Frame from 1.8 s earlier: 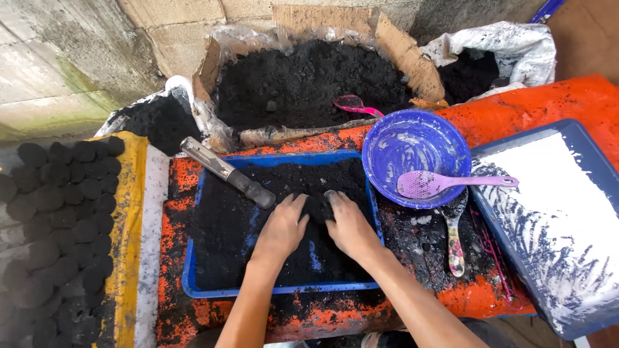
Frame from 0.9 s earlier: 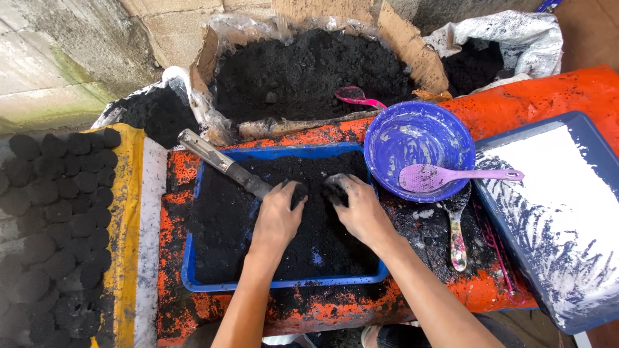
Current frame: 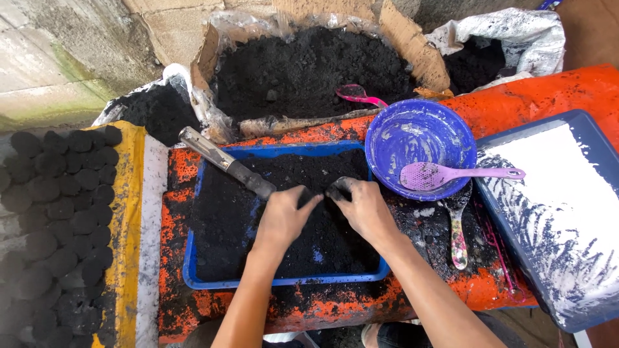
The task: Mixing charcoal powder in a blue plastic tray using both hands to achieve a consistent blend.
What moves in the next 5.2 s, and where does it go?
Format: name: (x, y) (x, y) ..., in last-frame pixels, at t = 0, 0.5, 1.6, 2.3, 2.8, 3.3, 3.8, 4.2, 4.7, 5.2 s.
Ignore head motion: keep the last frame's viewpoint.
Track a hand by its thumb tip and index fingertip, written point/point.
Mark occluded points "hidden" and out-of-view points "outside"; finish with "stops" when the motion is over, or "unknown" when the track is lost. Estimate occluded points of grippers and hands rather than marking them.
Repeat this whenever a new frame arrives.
left hand: (314, 198)/(307, 205) (328, 234)/(316, 184) (311, 200)/(298, 200) (332, 234)/(324, 195) (309, 212)/(305, 194) (297, 192)/(292, 192) (298, 192)/(292, 196) (317, 216)/(312, 185) (327, 244)/(317, 181) (309, 206)/(310, 176)
right hand: (330, 199)/(330, 192) (342, 239)/(332, 197) (326, 198)/(326, 188) (325, 193)/(330, 187) (327, 195)/(328, 187) (326, 211)/(322, 182) (319, 191)/(324, 181) (322, 195)/(325, 181) (350, 248)/(343, 204) (318, 215)/(323, 185)

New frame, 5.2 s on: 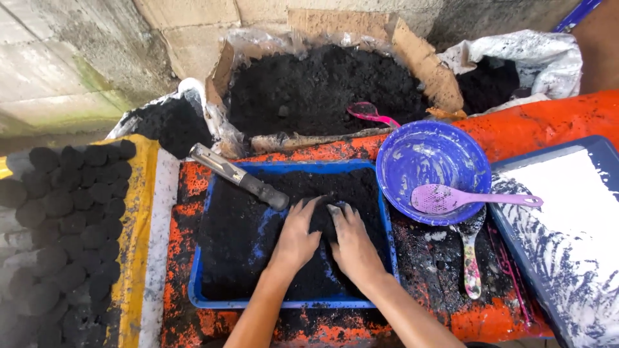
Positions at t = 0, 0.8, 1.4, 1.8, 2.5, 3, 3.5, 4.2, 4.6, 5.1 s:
left hand: (320, 225)/(323, 193) (318, 204)/(318, 205) (319, 206)/(313, 205) (320, 205)/(311, 199) (326, 204)/(319, 194) (301, 190)/(301, 193) (322, 210)/(317, 205) (338, 218)/(323, 203) (317, 199)/(315, 201) (314, 208)/(306, 233)
right hand: (329, 234)/(336, 203) (336, 207)/(344, 201) (336, 209)/(341, 205) (343, 206)/(344, 199) (325, 247)/(332, 207) (333, 224)/(331, 208) (340, 219)/(334, 193) (325, 244)/(334, 207) (335, 229)/(333, 228) (336, 226)/(334, 209)

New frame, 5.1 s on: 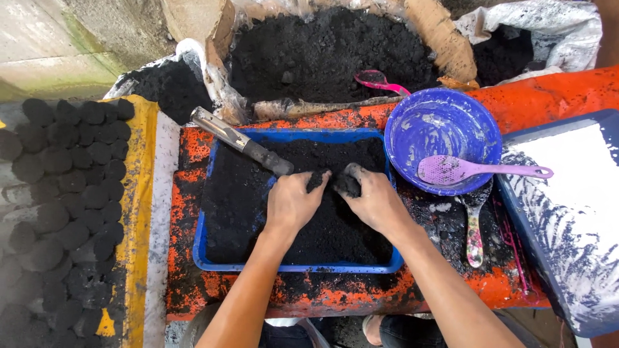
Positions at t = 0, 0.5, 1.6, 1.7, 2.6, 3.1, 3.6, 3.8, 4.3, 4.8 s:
left hand: (319, 175)/(311, 199) (325, 179)/(318, 167) (302, 164)/(307, 172) (322, 161)/(304, 172) (323, 177)/(321, 164) (323, 174)/(310, 200) (336, 170)/(322, 158) (323, 162)/(308, 161) (306, 158)/(308, 169) (326, 163)/(314, 155)
right hand: (341, 193)/(339, 176) (344, 204)/(343, 175) (333, 191)/(336, 177) (334, 192)/(338, 166) (346, 180)/(348, 170) (350, 180)/(344, 172) (324, 220)/(336, 182) (329, 200)/(327, 185) (337, 178)/(338, 172) (345, 172)/(348, 159)

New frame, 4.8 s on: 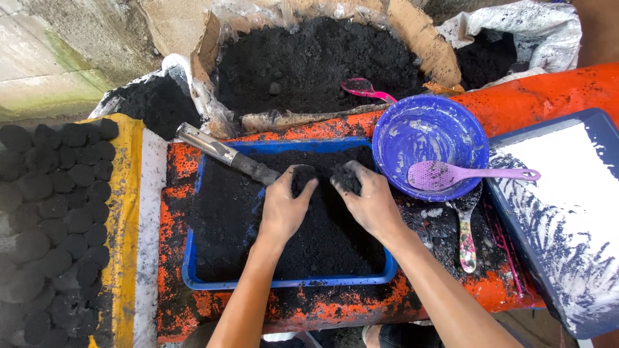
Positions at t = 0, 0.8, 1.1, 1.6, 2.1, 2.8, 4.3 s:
left hand: (314, 176)/(302, 168) (321, 180)/(310, 167) (341, 233)/(313, 192) (305, 172)/(308, 179) (299, 174)/(295, 183) (315, 187)/(313, 180) (309, 194)/(302, 184)
right hand: (334, 184)/(337, 170) (319, 195)/(315, 169) (326, 273)/(323, 214) (319, 205)/(318, 189) (325, 187)/(329, 175) (324, 188)/(326, 182) (319, 205)/(320, 190)

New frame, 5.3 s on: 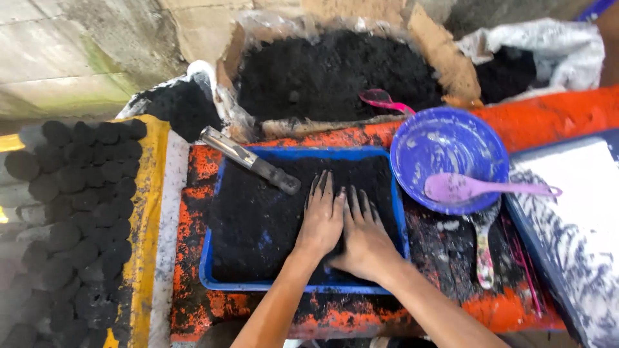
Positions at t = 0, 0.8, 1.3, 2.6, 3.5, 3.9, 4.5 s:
left hand: (340, 197)/(330, 175) (326, 174)/(322, 184) (330, 188)/(322, 190) (329, 189)/(318, 181) (336, 194)/(325, 208) (357, 216)/(344, 174) (331, 205)/(329, 208)
right hand: (325, 266)/(342, 198) (336, 203)/(345, 181) (349, 194)/(349, 191) (349, 189)/(340, 179) (351, 197)/(346, 187) (359, 205)/(357, 202) (356, 198)/(353, 194)

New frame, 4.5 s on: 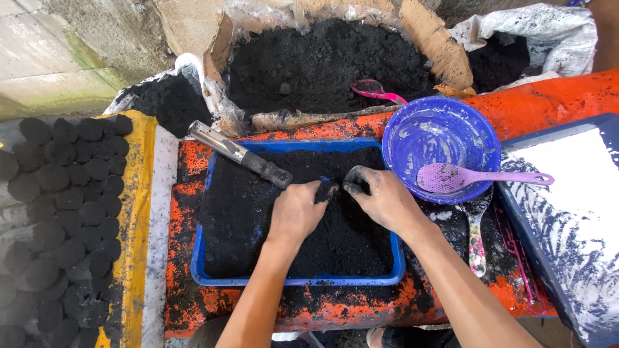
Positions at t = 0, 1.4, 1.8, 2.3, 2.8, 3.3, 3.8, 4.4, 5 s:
black charcoal powder mixture: (327, 202) (326, 202) (317, 200) (328, 199) (329, 200) (331, 203) (330, 202) (316, 221) (318, 204)
left hand: (322, 197)/(321, 200) (323, 175)/(312, 183) (308, 180)/(301, 178) (354, 220)/(326, 173) (341, 217)/(344, 194) (367, 247)/(357, 218) (341, 224)/(336, 195) (317, 253)/(275, 223) (317, 204)/(308, 190)
right hand: (347, 189)/(345, 186) (333, 247)/(342, 172) (323, 225)/(320, 191) (335, 185)/(345, 164) (341, 174)/(345, 170) (343, 173)/(345, 168) (344, 204)/(341, 173) (347, 282)/(367, 207) (326, 215)/(329, 198)

